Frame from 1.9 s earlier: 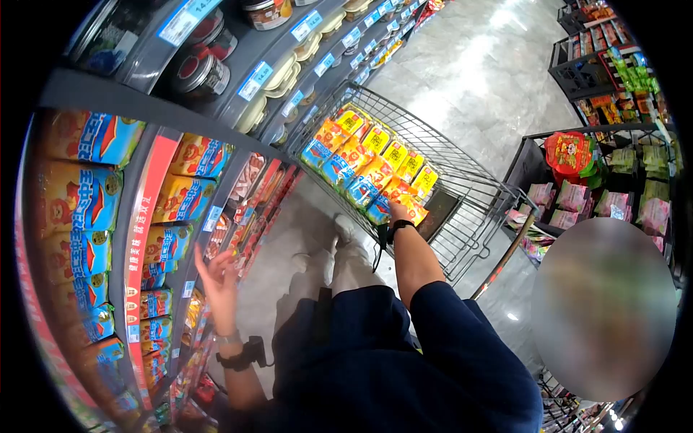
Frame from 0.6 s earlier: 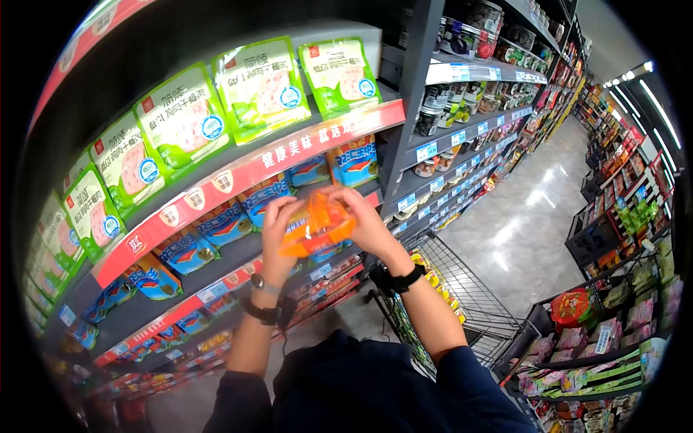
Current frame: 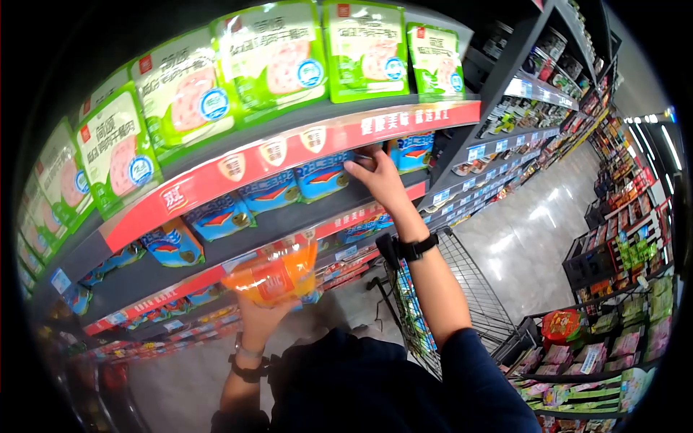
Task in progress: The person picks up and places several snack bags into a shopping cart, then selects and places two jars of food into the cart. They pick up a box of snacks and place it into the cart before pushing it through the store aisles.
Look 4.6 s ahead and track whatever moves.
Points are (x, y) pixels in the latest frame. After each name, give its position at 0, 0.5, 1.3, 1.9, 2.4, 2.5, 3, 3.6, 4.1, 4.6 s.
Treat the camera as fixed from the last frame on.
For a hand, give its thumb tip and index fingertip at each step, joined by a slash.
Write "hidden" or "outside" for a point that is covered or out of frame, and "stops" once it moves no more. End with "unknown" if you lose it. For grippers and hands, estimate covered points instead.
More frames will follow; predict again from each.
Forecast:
orange and blue snack bag: (273, 273) (297, 293) (353, 279) (393, 278) (426, 270) (432, 266) (430, 274) (424, 277) stops
orange and blue snack bag: (324, 176) (327, 180) (450, 261) (426, 283) (451, 264) stops
left hand: (296, 298)/(274, 270) (289, 299)/(292, 285) (359, 292)/(354, 274) (398, 291)/(389, 276) (432, 276)/(422, 264) (438, 271)/(429, 260) (417, 278)/(408, 265) (395, 293)/(392, 284) (364, 321)/(362, 315) (337, 329)/(336, 320)
right hand: (344, 164)/(351, 146) (326, 170)/(330, 150) (451, 261)/(456, 256) (430, 283)/(428, 288) (433, 268)/(424, 270) (442, 265)/(426, 263) (436, 265)/(432, 266) (416, 276)/(412, 278) (414, 269)/(409, 258) (413, 278)/(417, 273)

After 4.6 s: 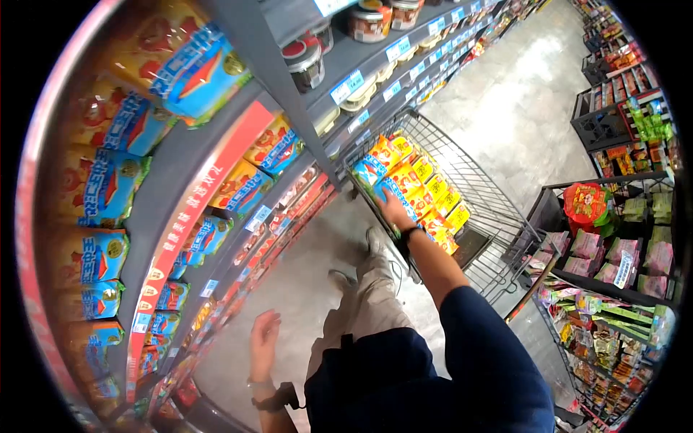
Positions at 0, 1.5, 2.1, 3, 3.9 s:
wire shopping cart: (444, 206) (480, 188) (491, 156) (517, 133) (566, 68)
left hand: (276, 324)/(274, 311) (541, 415)/(548, 410) (636, 345)/(641, 339) (420, 170)/(408, 135) (390, 30)/outside
right hand: (377, 197)/(382, 186) (455, 229)/(457, 230) (498, 207)/(496, 204) (493, 181)/(497, 161) (479, 6)/outside

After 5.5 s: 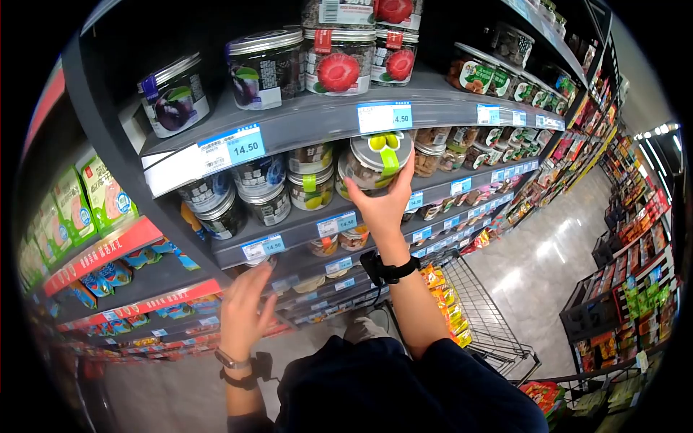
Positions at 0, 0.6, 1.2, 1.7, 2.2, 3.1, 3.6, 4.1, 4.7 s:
clear jar with green olive label: (380, 159) (410, 194) (489, 280) (487, 341) (441, 361) (445, 365) stops
clear jar with green olive label: (353, 180) (351, 218) (447, 283) (459, 322) (434, 344) (437, 336) stops
left hand: (272, 293)/(268, 266) (354, 267)/(330, 205) (461, 274)/(458, 249) (467, 330)/(473, 307) (441, 349)/(447, 334) (448, 341)/(452, 323) (480, 315)/(484, 304) (463, 364)/(471, 354) (324, 320)/(333, 309)
right hand: (348, 177)/(408, 138) (373, 228)/(418, 186) (513, 287)/(500, 266) (488, 341)/(501, 331) (447, 362)/(455, 352) (448, 366)/(457, 352) (458, 353)/(460, 348) (438, 319)/(442, 313) (389, 277)/(391, 266)

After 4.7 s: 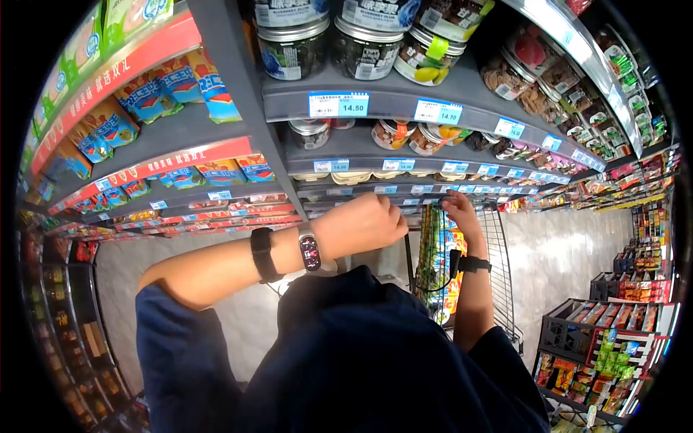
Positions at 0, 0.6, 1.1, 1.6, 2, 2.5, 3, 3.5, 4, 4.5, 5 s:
clear jar with green olive label: (453, 15) (453, 15) (451, 23) (482, 33) (477, 64) (520, 187) (535, 289) (489, 301) (458, 307) (458, 308) (456, 312)
clear jar with green olive label: (428, 57) (428, 57) (428, 57) (434, 59) (432, 132) (428, 187) (498, 233) (490, 275) (457, 289) (455, 293) (451, 290)
left hand: (379, 223)/(394, 213) (353, 202)/(373, 185) (353, 189)/(370, 164) (351, 186)/(365, 164) (409, 155)/(400, 95) (437, 181)/(441, 161) (512, 246)/(515, 221) (491, 272)/(512, 268) (456, 292)/(472, 289) (452, 297)/(467, 290) (444, 290)/(456, 276)
right hand: (443, 200)/(447, 189) (457, 155)/(459, 140) (424, 19)/(480, 11) (467, 18)/(489, 18) (480, 80)/(480, 61) (522, 208)/(526, 177) (546, 291)/(546, 282) (486, 300)/(496, 300) (453, 308)/(468, 312) stops

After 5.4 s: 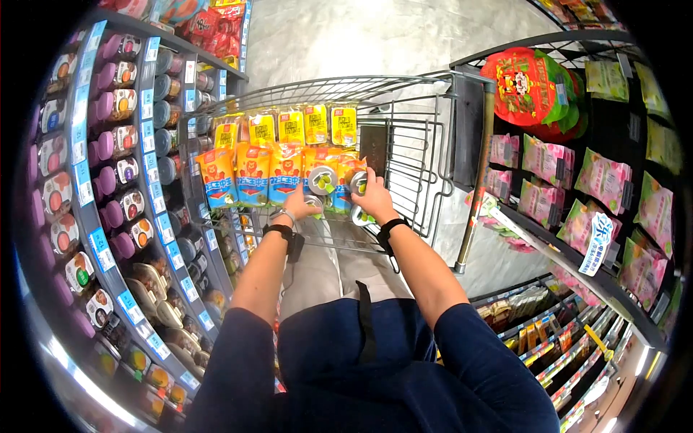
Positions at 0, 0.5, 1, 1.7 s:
clear jar with green olive label: (323, 181) (323, 181) (323, 177) (338, 155)
left hand: (321, 208)/(302, 181) (320, 216)/(306, 189) (308, 210)/(317, 184) (232, 384)/(224, 376)
right hand: (352, 194)/(370, 164) (354, 193)/(369, 163) (362, 187)/(371, 164) (342, 178)/(339, 182)

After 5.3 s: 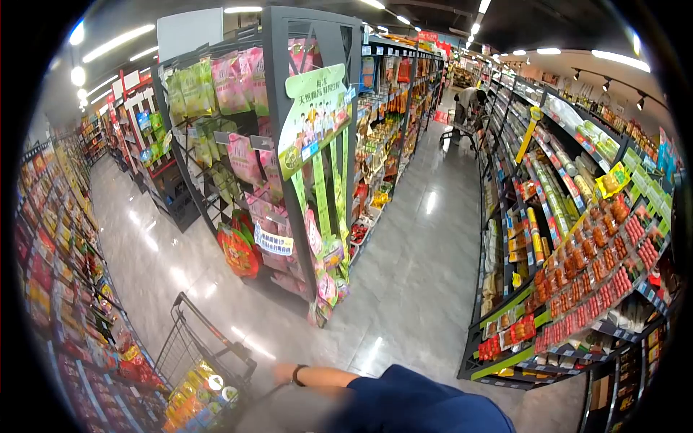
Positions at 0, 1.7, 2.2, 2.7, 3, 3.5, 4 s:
wire shopping cart: hidden hidden hidden (184, 393) (182, 390) (178, 386) (169, 369)

